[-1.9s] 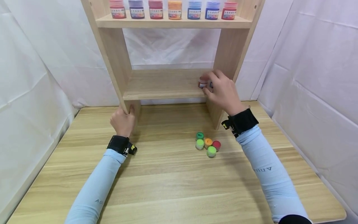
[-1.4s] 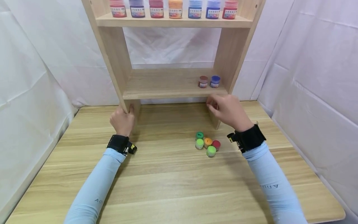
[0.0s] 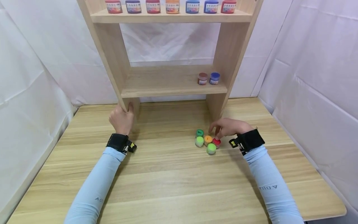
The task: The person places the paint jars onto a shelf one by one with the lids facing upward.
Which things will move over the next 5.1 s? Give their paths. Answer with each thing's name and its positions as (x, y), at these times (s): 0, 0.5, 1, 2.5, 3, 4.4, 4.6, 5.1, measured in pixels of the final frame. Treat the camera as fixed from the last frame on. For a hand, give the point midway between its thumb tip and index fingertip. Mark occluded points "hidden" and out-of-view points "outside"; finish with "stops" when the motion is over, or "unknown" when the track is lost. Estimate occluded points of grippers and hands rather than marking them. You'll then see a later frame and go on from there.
small red paint jar: (216, 143) (216, 143) (216, 140) (215, 130) (215, 129) (213, 128) (213, 128) (215, 124)
right hand: (214, 136) (215, 139) (215, 137) (213, 130) (214, 131) (212, 132) (212, 131) (213, 126)

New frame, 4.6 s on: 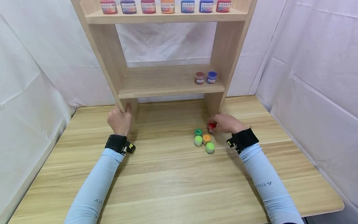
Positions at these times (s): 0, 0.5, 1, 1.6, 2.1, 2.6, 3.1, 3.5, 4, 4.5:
small red paint jar: (211, 127) (213, 123) (210, 119) (204, 99) (194, 86) (192, 85) (189, 82) (188, 79) stops
right hand: (211, 130) (212, 125) (208, 120) (202, 101) (192, 87) (189, 84) (188, 82) (187, 79) (186, 78) (199, 74)

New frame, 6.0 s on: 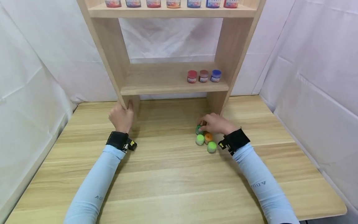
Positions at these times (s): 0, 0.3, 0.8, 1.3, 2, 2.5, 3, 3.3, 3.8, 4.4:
small dark green paint jar: (200, 130) (202, 128) (205, 127) (205, 126) (205, 126) (205, 126) (205, 126) (205, 124) (205, 120) (197, 105)
right hand: (199, 129) (201, 127) (204, 125) (202, 127) (203, 128) (203, 128) (203, 127) (203, 125) (204, 122) (195, 106)

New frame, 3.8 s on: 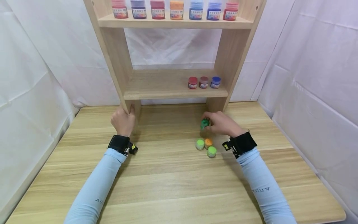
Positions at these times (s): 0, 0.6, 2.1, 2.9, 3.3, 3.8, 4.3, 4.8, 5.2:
small dark green paint jar: (205, 124) (198, 110) (181, 86) (181, 83) stops
right hand: (204, 126) (196, 110) (179, 84) (179, 82) (179, 82) (189, 84) (198, 107) (205, 133) (207, 141)

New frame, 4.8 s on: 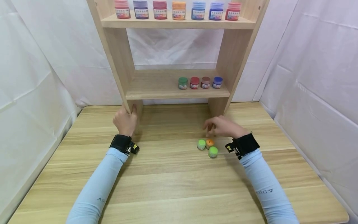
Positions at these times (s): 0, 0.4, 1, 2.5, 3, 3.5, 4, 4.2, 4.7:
small orange paint jar: (210, 143) (210, 143) (210, 140) (211, 133) (212, 133) (212, 132) (209, 127) (206, 125) (192, 111)
right hand: (206, 133) (208, 141) (210, 139) (209, 135) (209, 135) (209, 133) (207, 129) (203, 126) (189, 113)

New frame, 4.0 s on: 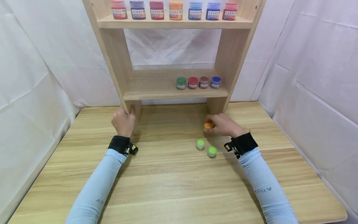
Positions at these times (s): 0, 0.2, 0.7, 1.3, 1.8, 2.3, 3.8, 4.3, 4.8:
small orange paint jar: (208, 127) (205, 125) (190, 111) (175, 98) (171, 89) (170, 86) (167, 83) stops
right hand: (206, 129) (202, 126) (187, 113) (172, 99) (168, 89) (167, 85) (165, 82) (179, 93) (190, 118)

